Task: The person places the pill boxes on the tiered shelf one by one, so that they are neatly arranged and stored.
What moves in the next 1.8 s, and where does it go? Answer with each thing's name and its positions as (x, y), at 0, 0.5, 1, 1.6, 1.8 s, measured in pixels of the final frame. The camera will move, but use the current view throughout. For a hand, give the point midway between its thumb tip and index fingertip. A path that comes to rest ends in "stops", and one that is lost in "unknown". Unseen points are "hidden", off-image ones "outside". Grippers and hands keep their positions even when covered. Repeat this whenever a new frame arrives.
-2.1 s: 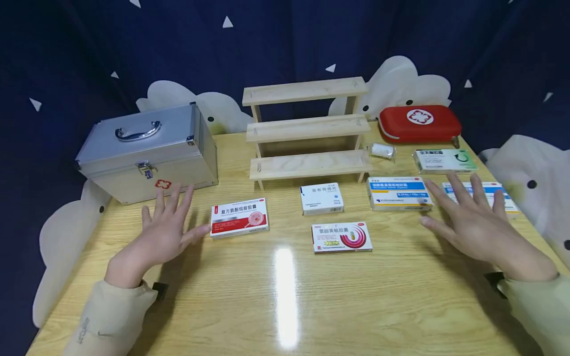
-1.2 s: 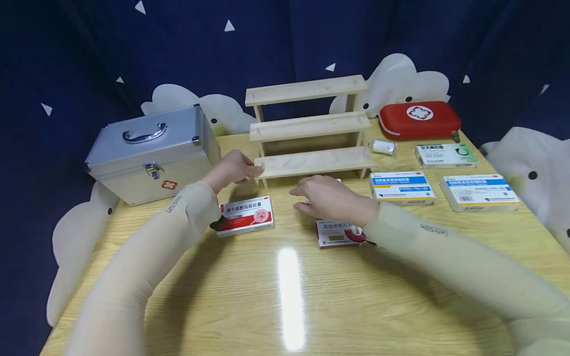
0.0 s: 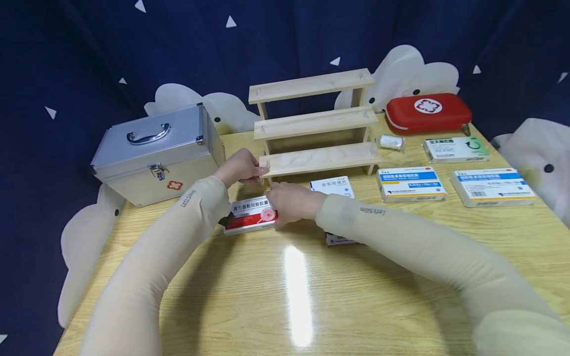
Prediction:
red and white pill box: (250, 215) (262, 210) (305, 197) (337, 123) (323, 102)
right hand: (275, 216) (290, 215) (330, 194) (362, 124) (349, 102)

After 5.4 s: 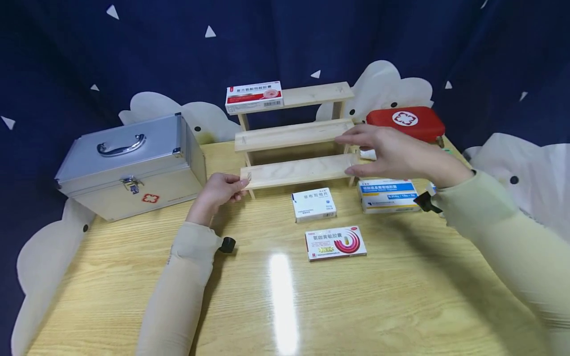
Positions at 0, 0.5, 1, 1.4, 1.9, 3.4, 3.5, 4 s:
white pill box with pink arcs: (335, 243) (335, 243) (335, 243) (335, 243) (335, 243) (362, 105) (360, 98) (334, 86)
right hand: (344, 157) (362, 215) (357, 240) (356, 242) (356, 243) (389, 106) (386, 99) (356, 87)

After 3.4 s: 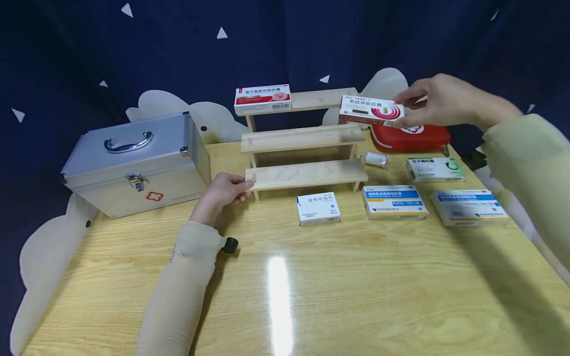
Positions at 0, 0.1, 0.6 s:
white pill box with pink arcs: (371, 111) (370, 104) (344, 91)
right hand: (397, 113) (395, 106) (365, 93)

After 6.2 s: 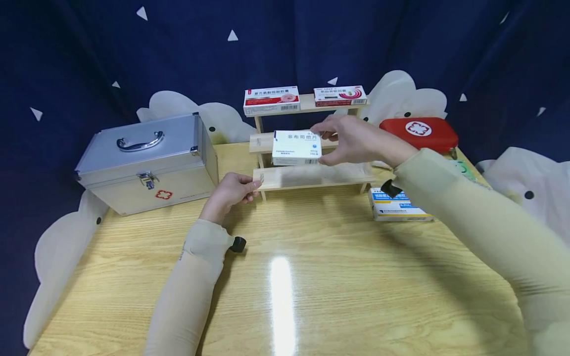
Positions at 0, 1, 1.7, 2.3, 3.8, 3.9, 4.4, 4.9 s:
small white pill box: (297, 147) (271, 138) stops
right hand: (318, 148) (288, 134) (287, 133) (304, 133) (424, 189) (425, 190) (418, 200) (417, 205)

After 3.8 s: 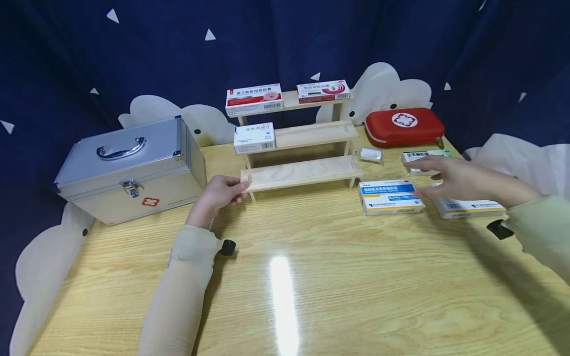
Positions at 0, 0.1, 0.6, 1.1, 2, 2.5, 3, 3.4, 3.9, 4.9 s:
blue, white and orange pill box: (390, 197) (390, 197) (390, 196) (390, 197) (388, 201) (385, 178) (358, 140) (335, 130) (328, 130) (328, 131)
right hand: (410, 181) (412, 182) (406, 192) (406, 197) (405, 202) (403, 180) (376, 142) (353, 131) (344, 129) (343, 127)

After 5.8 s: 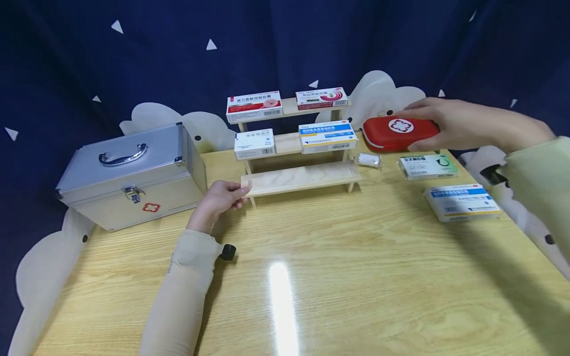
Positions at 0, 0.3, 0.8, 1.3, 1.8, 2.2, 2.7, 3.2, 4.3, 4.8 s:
blue, white and orange pill box: (461, 202) (461, 202) (461, 202) (464, 201) (461, 200) (461, 202) (463, 202) (431, 197) (290, 196) (275, 187)
right hand: (405, 133) (439, 159) (472, 195) (474, 201) (478, 201) (477, 202) (476, 205) (441, 200) (306, 194) (293, 184)

